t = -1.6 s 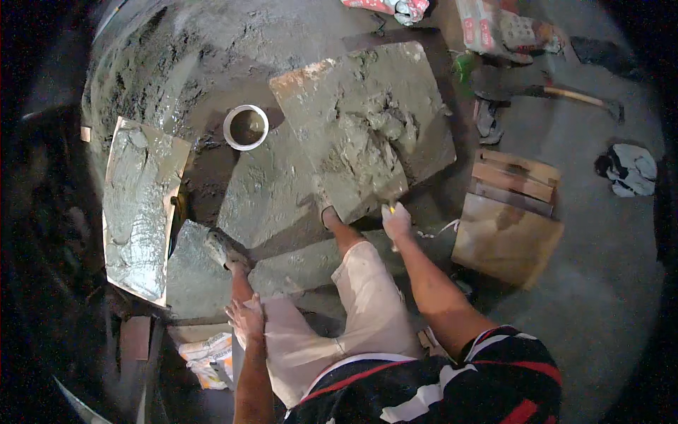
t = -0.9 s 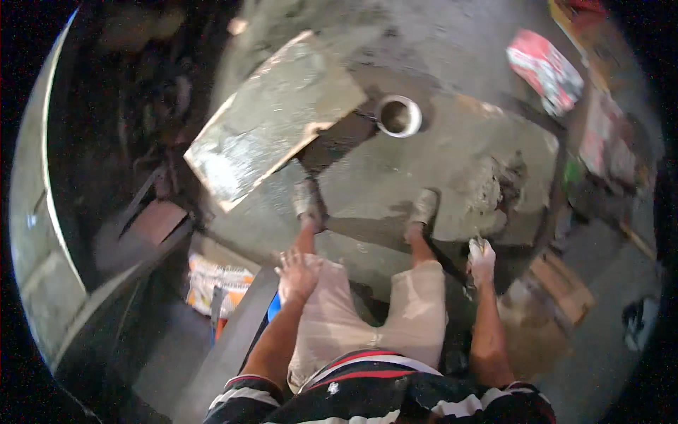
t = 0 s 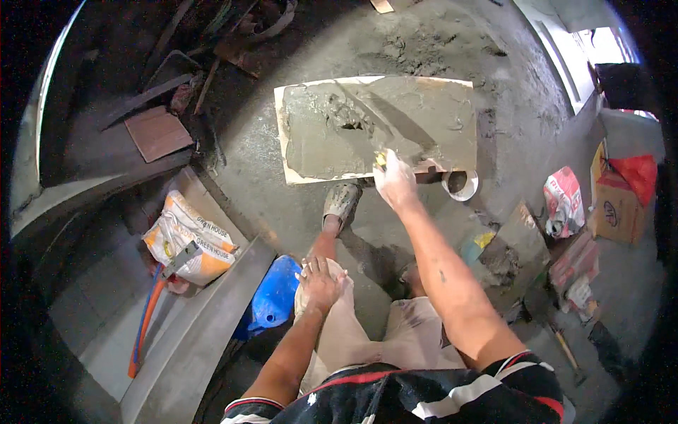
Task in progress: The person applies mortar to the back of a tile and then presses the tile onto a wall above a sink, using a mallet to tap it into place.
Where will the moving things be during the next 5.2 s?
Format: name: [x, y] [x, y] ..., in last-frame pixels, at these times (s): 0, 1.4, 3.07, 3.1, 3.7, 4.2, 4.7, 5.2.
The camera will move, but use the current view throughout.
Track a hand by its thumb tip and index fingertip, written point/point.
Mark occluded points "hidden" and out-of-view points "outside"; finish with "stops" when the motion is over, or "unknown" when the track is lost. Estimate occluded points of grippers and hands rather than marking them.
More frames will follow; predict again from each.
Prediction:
pointed trowel with yellow handle: [366, 136] [380, 137] [416, 138] [425, 134] [455, 131] [461, 133] [347, 160] [349, 159]
right hand: [376, 165]/[385, 157] [373, 167]/[369, 184] [431, 158]/[439, 161] [439, 152]/[446, 156] [461, 148]/[458, 165] [469, 148]/[465, 164] [353, 178]/[347, 196] [359, 180]/[367, 181]

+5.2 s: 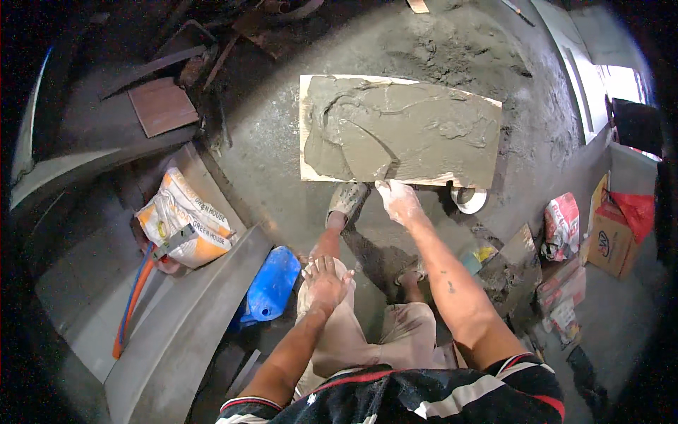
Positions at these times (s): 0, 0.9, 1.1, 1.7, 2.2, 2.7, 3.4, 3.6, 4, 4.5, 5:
pointed trowel with yellow handle: [370, 161] [371, 140] [378, 123] [391, 162] [483, 299] [480, 287] [478, 289] [468, 241] [426, 176] [422, 260] [425, 198]
left hand: [351, 272]/[326, 256] [349, 274]/[325, 257] [349, 274]/[325, 257] [345, 275]/[320, 255] [346, 267]/[326, 245] [352, 270]/[338, 249] [355, 272]/[334, 250] [350, 271]/[329, 250] [340, 268]/[319, 250] [339, 269]/[322, 248] [334, 270]/[319, 247]
right hand: [378, 185]/[385, 186] [386, 158]/[398, 155] [388, 143]/[402, 145] [394, 183]/[402, 191] [469, 309]/[465, 312] [472, 297]/[463, 300] [467, 307]/[460, 312] [458, 272]/[453, 275] [415, 206]/[421, 201] [411, 279]/[411, 282] [423, 209]/[424, 212]

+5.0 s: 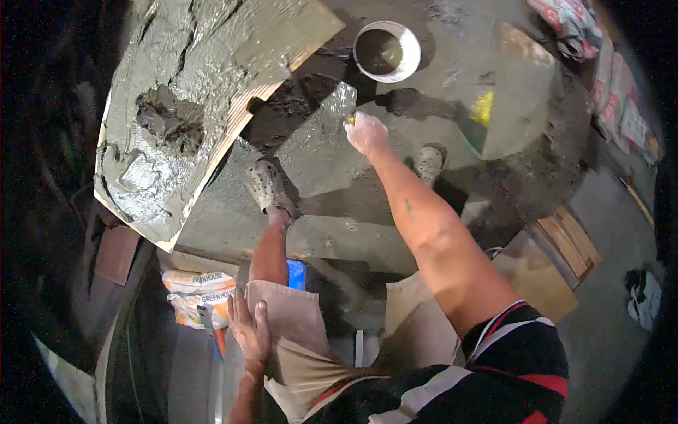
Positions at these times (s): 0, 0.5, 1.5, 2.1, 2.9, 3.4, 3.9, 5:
pointed trowel with yellow handle: [339, 108] [330, 130] [261, 142] [218, 169] [205, 207] [227, 163] [266, 106] [271, 85]
left hand: [263, 305]/[237, 290] [260, 301]/[236, 288] [245, 283]/[230, 275] [313, 315]/[289, 312] [330, 304]/[302, 299] [320, 316]/[298, 310] stops
right hand: [345, 124]/[356, 123] [343, 150]/[354, 156] [290, 190]/[310, 199] [251, 191]/[271, 213] [226, 222]/[244, 204] [253, 190]/[283, 169] [296, 136]/[330, 124] [298, 130]/[336, 117]

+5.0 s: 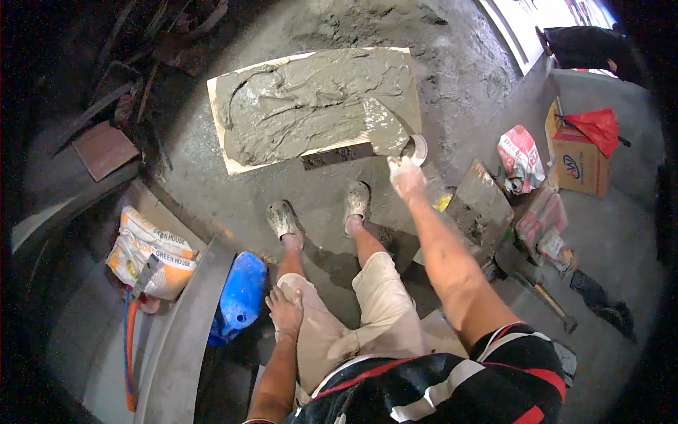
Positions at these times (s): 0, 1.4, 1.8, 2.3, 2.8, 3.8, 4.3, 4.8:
pointed trowel with yellow handle: [387, 135] [400, 141] [371, 160] [365, 123] [341, 145] [350, 128] [327, 130] [309, 117]
right hand: [390, 160]/[400, 165] [407, 159]/[414, 163] [378, 177]/[380, 192] [378, 142]/[389, 160] [354, 166]/[366, 169] [357, 149]/[359, 165] [348, 145]/[361, 141] [328, 135]/[344, 133]

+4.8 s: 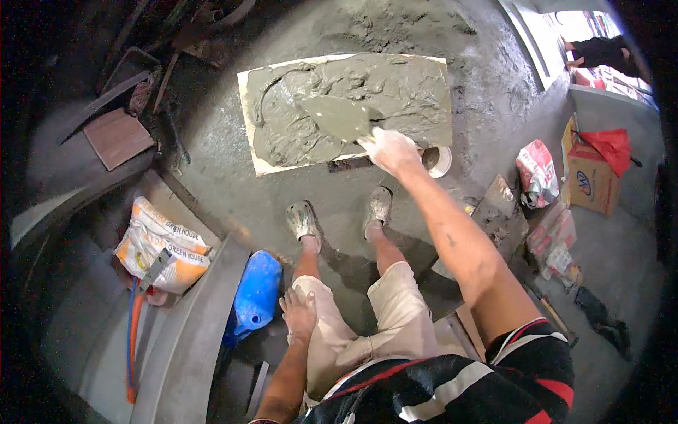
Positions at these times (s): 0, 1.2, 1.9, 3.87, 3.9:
pointed trowel with yellow handle: [344, 121] [316, 158] [316, 109] [419, 132] [421, 134]
right hand: [364, 141]/[378, 140] [329, 177]/[345, 174] [330, 127]/[340, 145] [418, 160]/[425, 166] [423, 159]/[429, 165]

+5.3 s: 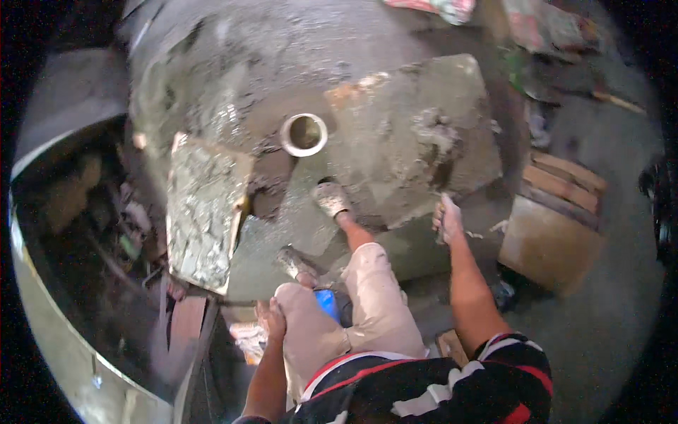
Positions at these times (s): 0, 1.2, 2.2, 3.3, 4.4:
pointed trowel with yellow handle: [443, 178] [269, 185] [241, 231] [234, 235] [227, 241]
left hand: [276, 300]/[263, 298] [281, 322]/[276, 322] stops
right hand: [445, 195]/[442, 210] [283, 206]/[292, 207] [256, 244]/[269, 251] [248, 245]/[259, 249] [241, 249]/[254, 254]

